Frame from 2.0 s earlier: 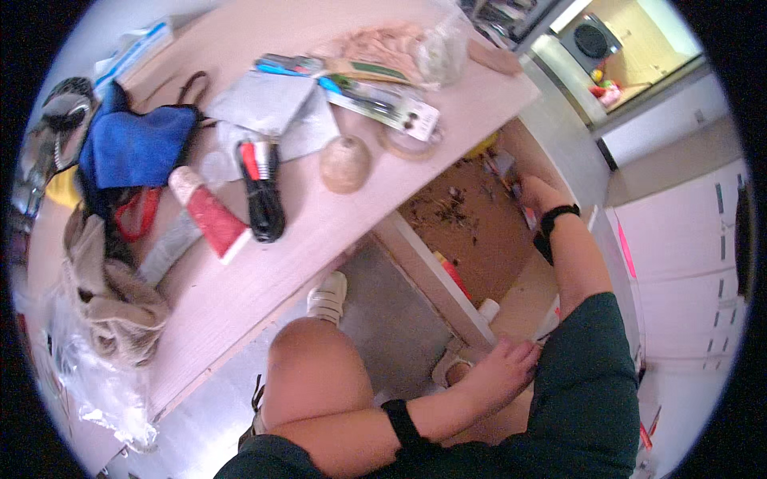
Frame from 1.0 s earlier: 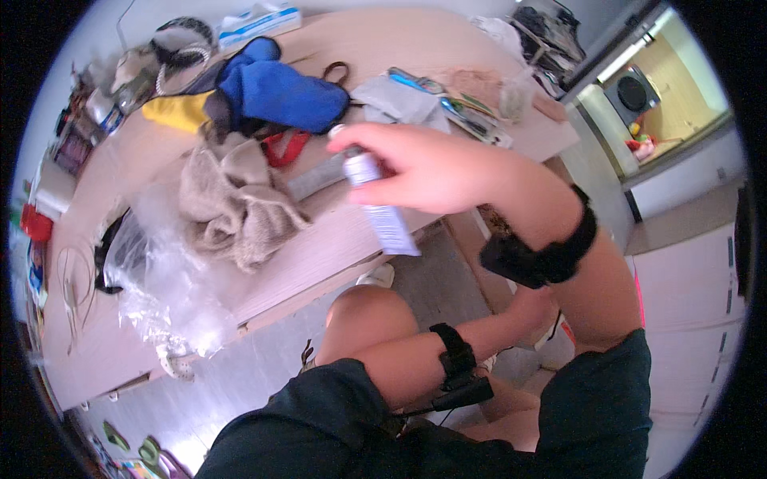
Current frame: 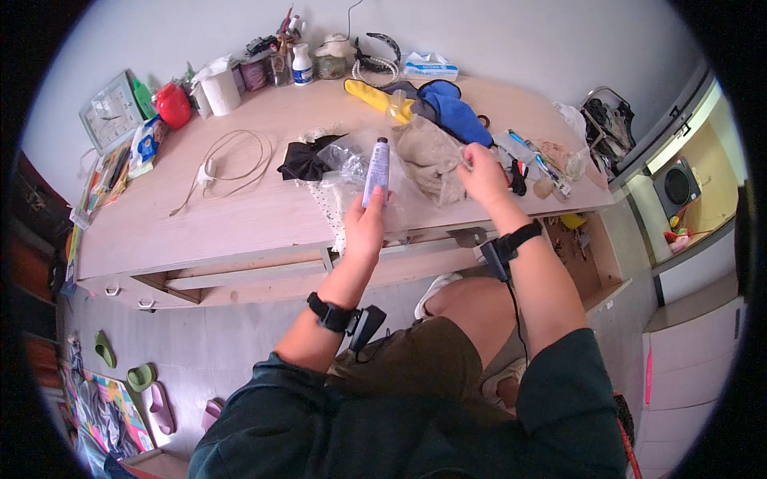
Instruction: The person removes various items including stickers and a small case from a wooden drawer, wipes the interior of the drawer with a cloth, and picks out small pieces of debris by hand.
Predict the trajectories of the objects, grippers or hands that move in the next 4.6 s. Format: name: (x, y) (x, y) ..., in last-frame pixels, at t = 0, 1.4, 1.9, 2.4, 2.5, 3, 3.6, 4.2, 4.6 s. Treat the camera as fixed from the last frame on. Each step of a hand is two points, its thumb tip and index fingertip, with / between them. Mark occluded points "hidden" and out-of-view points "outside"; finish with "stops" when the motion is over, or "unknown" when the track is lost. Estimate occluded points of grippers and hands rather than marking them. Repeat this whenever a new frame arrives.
lavender cream tube: (378, 174) (438, 147) (394, 74) (484, 141) (500, 155) (559, 219) (485, 153) (502, 170) (502, 170)
beige cloth: (429, 162) (538, 122) (647, 196) (565, 262) (575, 259) (652, 296) (643, 331) (622, 322) (569, 253)
clear plastic bag: (357, 168) (379, 158) (403, 151) (391, 147) (391, 147) (391, 147) (391, 147) (377, 150) (353, 151)
left hand: (377, 189)/(386, 196) (430, 153)/(431, 163) (370, 78)/(386, 86) (564, 288)/(575, 258) (551, 297)/(559, 279) (539, 227)/(530, 228) (458, 156)/(467, 151) (367, 158)/(376, 147) (379, 175)/(387, 137)
right hand: (456, 167)/(469, 159) (573, 129)/(560, 111) (671, 186)/(661, 160) (586, 242)/(578, 219) (598, 262)/(591, 238) (678, 301)/(671, 274) (668, 328)/(662, 314) (653, 317)/(649, 303) (572, 243)/(585, 210)

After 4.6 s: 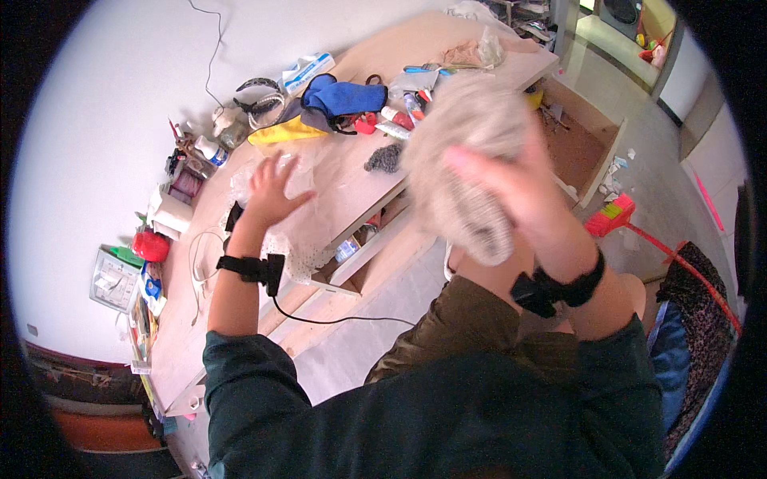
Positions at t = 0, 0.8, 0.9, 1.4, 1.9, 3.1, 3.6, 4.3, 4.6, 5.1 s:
beige cloth: (470, 162) (348, 146) stops
yellow tape roll: (527, 98) (527, 98) (527, 98) (527, 98) (527, 101) (454, 58) stops
small red-capped bottle: hidden hidden hidden hidden hidden (550, 121) (545, 112) (538, 100) (488, 58) (472, 65)
left hand: (311, 194)/(297, 160) (270, 215)/(265, 186) (263, 217)/(256, 186) (533, 136)/(530, 124) (526, 110)/(521, 104) (475, 47)/(468, 35) (447, 116)/(442, 116) (526, 106)/(528, 92) (476, 66)/(474, 51) (465, 77)/(461, 63)
right hand: (454, 152)/(461, 101) (357, 209)/(338, 166) (415, 204)/(399, 162) (552, 204)/(556, 190) (562, 205)/(561, 205) stops

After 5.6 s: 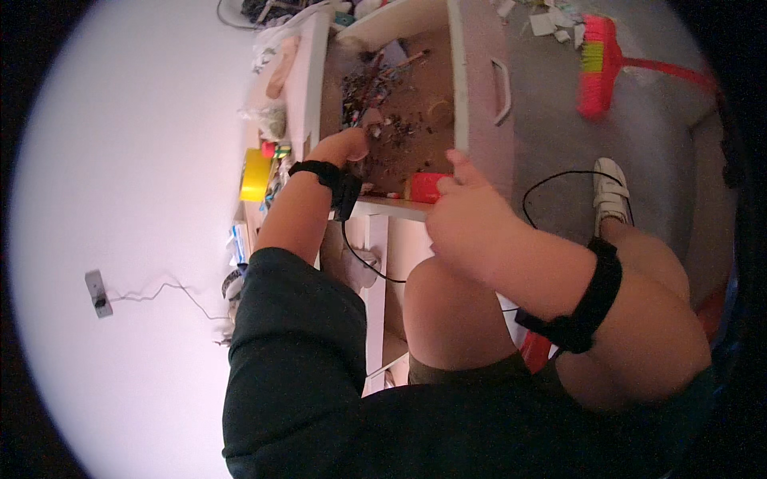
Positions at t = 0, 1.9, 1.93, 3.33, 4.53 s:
silver foil sachet: hidden (200, 256) (203, 260) hidden (254, 227)
left hand: (361, 155)/(362, 153) (201, 291)/(202, 284) (205, 293)/(206, 286) (350, 17)/(355, 1) (473, 234)/(478, 226)
right hand: (444, 240)/(455, 230) (453, 225)/(462, 198) (451, 224)/(460, 196) (475, 254)/(471, 214) (427, 123)/(414, 115)

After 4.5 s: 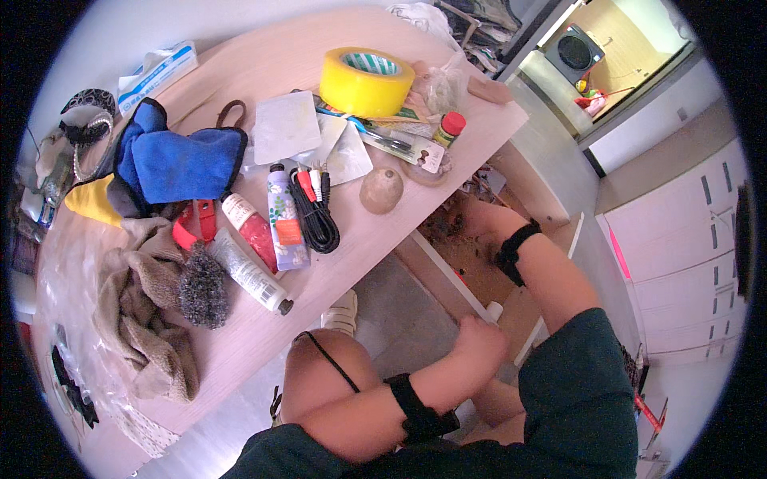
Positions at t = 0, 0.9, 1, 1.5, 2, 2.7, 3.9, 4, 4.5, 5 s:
white paper scrap: hidden hidden hidden (515, 236) (515, 236) (515, 236) (512, 244) (514, 248) (477, 245) hidden
left hand: (491, 348)/(488, 344) (494, 349)/(493, 328) (496, 343)/(494, 324) (491, 322)/(484, 316) (492, 331)/(484, 324) (455, 290)/(450, 297) (460, 279)/(449, 285) (461, 277)/(450, 284) (472, 272)/(461, 280) (502, 303)/(499, 299)
right hand: (460, 234)/(448, 215) (600, 194)/(595, 161) (618, 245)/(614, 223) (587, 278)/(588, 272) (554, 289)/(557, 281) (502, 244)/(508, 243) (527, 249)/(524, 248) (531, 250)/(531, 249) (480, 254)/(485, 251) (549, 249)/(557, 241)

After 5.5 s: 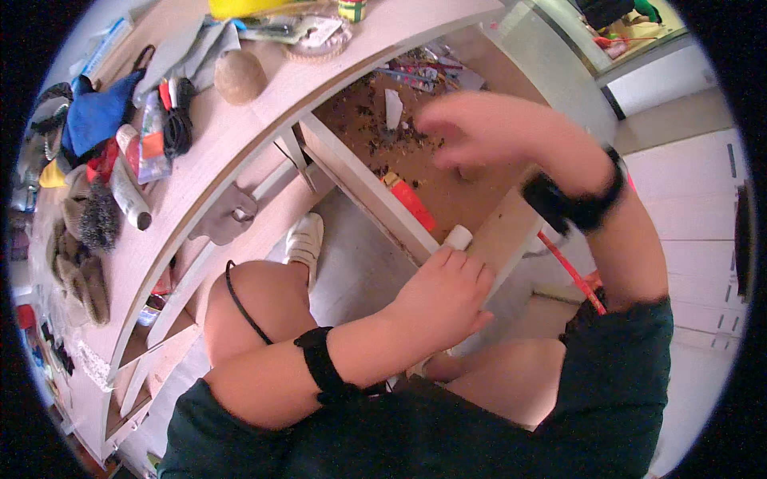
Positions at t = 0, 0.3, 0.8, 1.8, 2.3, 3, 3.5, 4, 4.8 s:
bunch of pencils and pens: (419, 72) (419, 72) (419, 72) (381, 83) (445, 79) (453, 81) (387, 79) (385, 160) (444, 106)
blister pack of red capsules: (416, 79) (416, 79) (416, 79) (416, 79) (416, 79) (416, 79) (383, 95) (391, 191) (437, 125)
red cigarette box: (410, 202) (410, 202) (410, 202) (410, 202) (410, 202) (410, 202) (410, 202) (410, 202) (483, 162)
left hand: (482, 315)/(484, 274) (466, 318)/(480, 275) (460, 320)/(468, 289) (453, 313)/(459, 293) (452, 310)/(459, 291) (454, 310)/(459, 294) (447, 310)/(456, 294) (347, 152)/(347, 155) (396, 167)/(392, 166)
right hand: (442, 162)/(427, 133) (360, 174)/(360, 162) (453, 72)/(442, 60) (412, 96)/(413, 84) (466, 108)/(469, 93) (477, 96)/(470, 79) (375, 103)/(392, 99) (403, 190)/(429, 184) (465, 144)/(477, 140)

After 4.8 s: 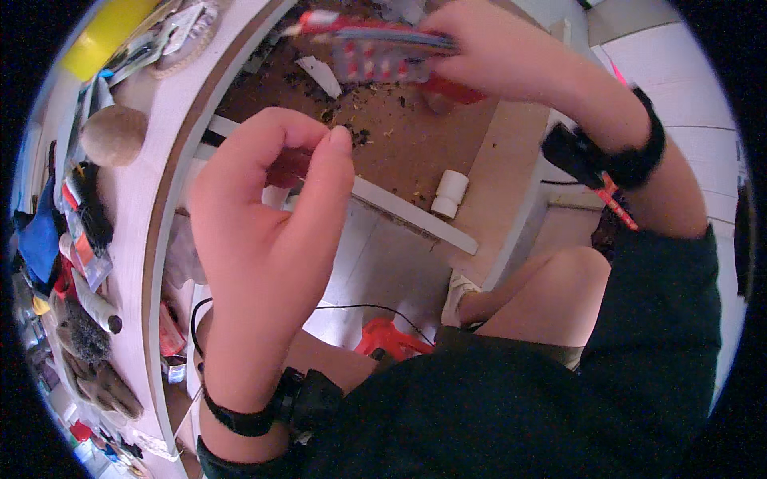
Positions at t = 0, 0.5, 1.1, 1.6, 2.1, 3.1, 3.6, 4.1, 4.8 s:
bunch of pencils and pens: (378, 34) outside hidden (715, 264) (610, 215) (166, 436) hidden hidden hidden
blister pack of red capsules: (379, 60) outside hidden (639, 106) (390, 90) (62, 228) stops
red cigarette box: (453, 87) (486, 83) (37, 290) (66, 347) hidden (61, 117) stops
left hand: (330, 147)/(325, 146) (479, 144)/(446, 127) (59, 347)/(57, 322) (78, 398)/(75, 380) unknown
right hand: (423, 73)/(436, 62) (526, 28)/(526, 33) (675, 105)/(664, 141) (649, 221)/(631, 251) (516, 250)/(513, 260) (211, 406)/(230, 401) (259, 414)/(227, 402) (275, 419)/(274, 414) (440, 263)/(444, 247)

